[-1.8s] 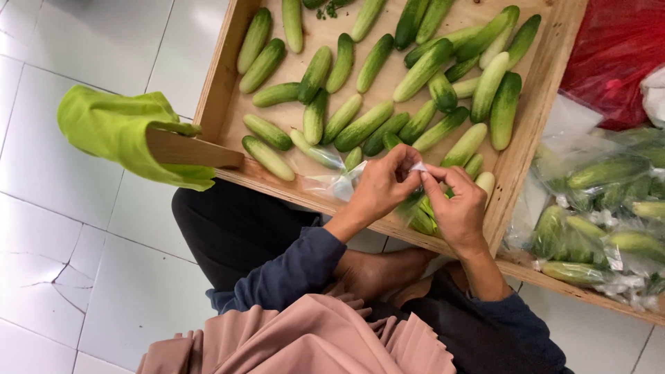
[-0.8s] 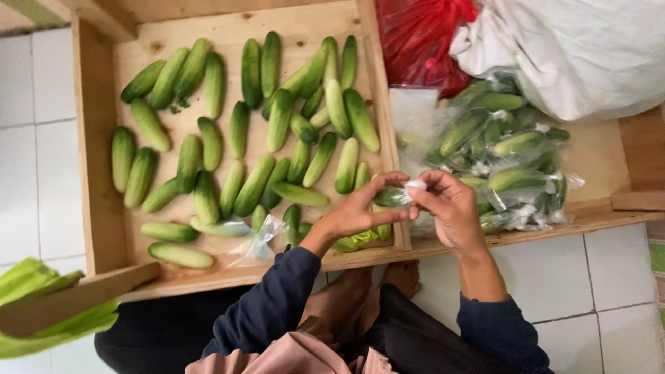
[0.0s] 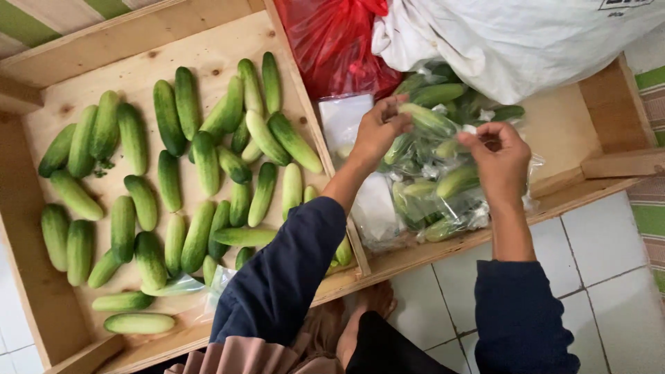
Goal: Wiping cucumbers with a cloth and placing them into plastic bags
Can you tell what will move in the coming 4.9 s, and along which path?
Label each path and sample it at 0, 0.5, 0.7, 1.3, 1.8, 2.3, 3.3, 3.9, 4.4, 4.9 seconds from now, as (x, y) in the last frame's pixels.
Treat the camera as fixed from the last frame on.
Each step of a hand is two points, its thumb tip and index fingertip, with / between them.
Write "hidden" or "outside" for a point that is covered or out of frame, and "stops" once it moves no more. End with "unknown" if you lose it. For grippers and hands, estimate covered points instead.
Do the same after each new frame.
cucumber in clear plastic bag: (428, 121) (419, 113) (416, 108) stops
small lime green cloth: (339, 256) (339, 256) (339, 256) (339, 256) (311, 242) (303, 254) (316, 232) (305, 239) (276, 224) (275, 225)
green cucumber with pale end: (234, 165) (234, 165) (234, 165) (234, 165) (234, 165) (234, 165) (234, 165) (238, 220) (266, 223) (268, 239)
left hand: (407, 113)/(401, 98) (400, 118)/(390, 92) (395, 120)/(388, 92) (300, 163)/(298, 147) (259, 250)/(258, 236) (288, 258)/(283, 244) (252, 193)/(240, 172) (235, 224)/(228, 193) (257, 219)/(263, 201) (236, 225)/(268, 208)
right hand: (456, 135)/(476, 136) (452, 119)/(468, 122) (456, 117)/(472, 112) (364, 162)/(361, 152) (319, 254)/(311, 242) (287, 245)/(287, 237) (314, 228)/(316, 216) (306, 248)/(314, 237) (261, 229)/(269, 220) (263, 220)/(252, 195)

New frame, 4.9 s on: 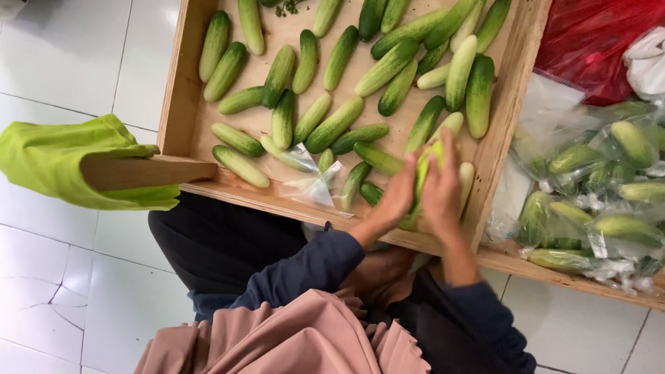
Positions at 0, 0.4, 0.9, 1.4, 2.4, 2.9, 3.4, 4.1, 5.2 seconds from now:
small lime green cloth: (429, 166) (428, 168) (427, 165) (446, 180) (429, 185) (446, 176) (435, 175) (435, 185) (410, 214)
green cucumber with pale end: (424, 175) (422, 176) (415, 187) (433, 178) (421, 192) (429, 192) (414, 205) (413, 207) (409, 193)
left hand: (416, 145)/(430, 147) (408, 146)/(430, 142) (429, 154)/(425, 153) (441, 160)/(429, 150) (426, 157)/(439, 141) (427, 165)/(427, 184) (411, 154)/(421, 177) (432, 174)/(438, 189) (409, 160)/(414, 174)
right hand: (430, 155)/(443, 127) (433, 155)/(448, 131) (429, 144)/(428, 131) (456, 156)/(447, 147) (430, 173)/(444, 143) (452, 156)/(455, 139) (429, 165)/(439, 149) (425, 174)/(433, 164) (401, 222)/(401, 188)

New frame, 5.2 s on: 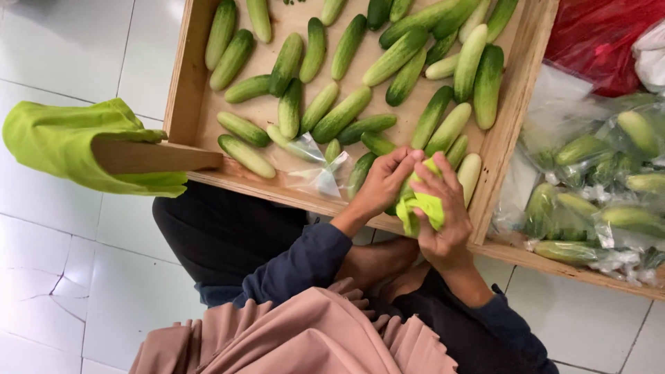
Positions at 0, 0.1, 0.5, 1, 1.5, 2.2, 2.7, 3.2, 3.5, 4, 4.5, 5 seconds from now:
small lime green cloth: (421, 205) (433, 222) (465, 208) (459, 219) (461, 223) (391, 190) (382, 179) (449, 162) (381, 197) (395, 182) (405, 185) (433, 189)
green cucumber with pale end: (418, 185) (410, 196) (411, 201) (416, 199) (416, 203) (400, 165) (376, 159) (416, 186) (396, 170) (398, 177) (392, 155) (370, 151)
left hand: (417, 153)/(422, 168) (418, 161)/(419, 175) (420, 168)/(429, 181) (426, 185)/(420, 192) (425, 190)/(418, 196) (391, 134)/(411, 152) (359, 129)/(388, 136) (405, 180)/(431, 147) (381, 138)/(411, 142) (364, 154)/(397, 152) (379, 149)/(373, 115) (359, 131)/(379, 116)
right hand: (411, 213)/(411, 180) (435, 228)/(424, 192) (473, 184)/(469, 174) (440, 204)/(443, 194) (436, 210)/(436, 201) (386, 186)/(392, 158) (381, 180)/(387, 147) (449, 151)/(446, 149) (368, 195)/(373, 167) (392, 164)/(424, 131) (397, 175)/(395, 164) (446, 177)/(450, 161)

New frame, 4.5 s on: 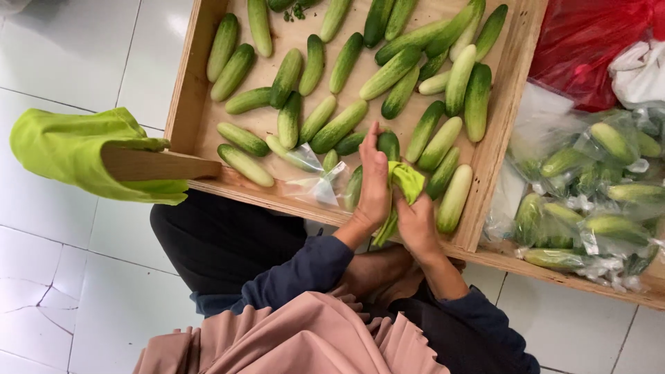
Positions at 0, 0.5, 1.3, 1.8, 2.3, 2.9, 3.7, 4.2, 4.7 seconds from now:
small lime green cloth: (402, 190) (429, 194) (381, 189) (439, 190) (431, 173) (424, 206) (433, 208) (432, 205) (426, 190)
green cucumber with pale end: (390, 161) (369, 157) (390, 166) (397, 172) (413, 190) (407, 199) (412, 203) (416, 196) (417, 203)
left hand: (379, 154)/(372, 122) (358, 137)/(377, 123) (378, 156)/(390, 145) (411, 193)/(398, 148) (416, 203)/(421, 166) (402, 208)/(416, 183) (417, 212)/(421, 187) (403, 201)/(418, 175) (403, 208)/(410, 196)
right hand: (394, 180)/(392, 170) (442, 182)/(445, 168) (369, 203)/(376, 167) (463, 188)/(452, 150) (432, 152)/(437, 163) (419, 180)/(418, 181) (435, 181)/(429, 186) (437, 176)/(435, 183) (414, 175)/(424, 177)

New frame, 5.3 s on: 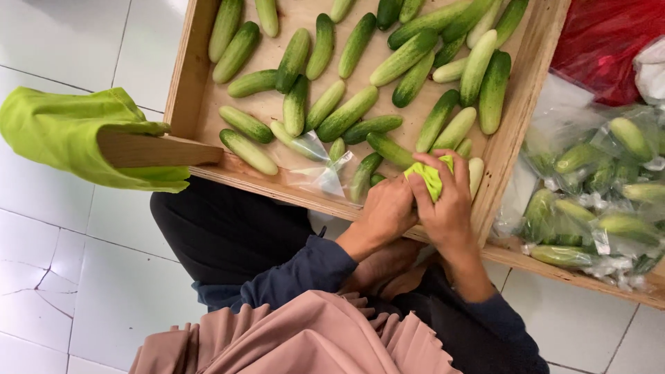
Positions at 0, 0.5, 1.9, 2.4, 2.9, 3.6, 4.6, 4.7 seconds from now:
small lime green cloth: (428, 176) (480, 185) (411, 191) (457, 185) (415, 174) (422, 155) (435, 176) (440, 179)
green cucumber with pale end: (418, 192) (414, 191) (390, 177) (421, 190) (407, 158) (411, 187) (410, 200) (414, 203)
left hand: (420, 203)/(417, 184) (413, 162)/(430, 164) (368, 147)/(380, 153) (394, 172)/(433, 166) (405, 157)/(422, 169) (412, 157)/(422, 170) (415, 168)/(423, 178) (420, 175)/(427, 186)
right hand: (412, 173)/(418, 153) (502, 149)/(478, 152) (399, 184)/(408, 167) (440, 190)/(441, 174) (376, 194)/(374, 168) (413, 158)/(416, 132) (415, 188)/(436, 159) (438, 178)/(445, 171)

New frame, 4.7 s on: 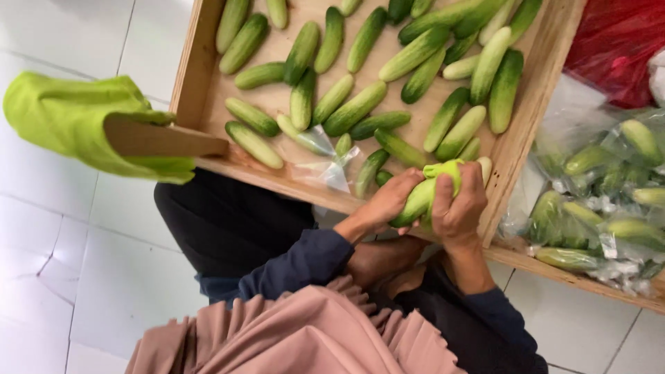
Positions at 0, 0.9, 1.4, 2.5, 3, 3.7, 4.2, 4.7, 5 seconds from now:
small lime green cloth: (445, 177) (457, 207) (431, 215) (446, 212) (423, 178) (405, 180) (403, 189) (435, 196) (402, 152)
green cucumber with pale end: (418, 201) (415, 199) (411, 211) (405, 207) (407, 197) (398, 185) (398, 184) (398, 175) (396, 174)
left hand: (424, 172)/(432, 183) (425, 169)/(427, 186) (416, 180)/(422, 195) (408, 177)/(406, 198) (413, 161)/(423, 183) (399, 146)/(417, 167) (392, 139)/(407, 162) (365, 130)/(410, 137) (396, 147)/(414, 152)
right hand: (443, 176)/(450, 169) (500, 177)/(448, 169) (435, 184)/(433, 188) (432, 209)/(431, 194) (415, 182)/(425, 151) (410, 154)/(415, 128) (398, 157)/(409, 130) (434, 177)/(428, 158) (393, 148)/(405, 135)

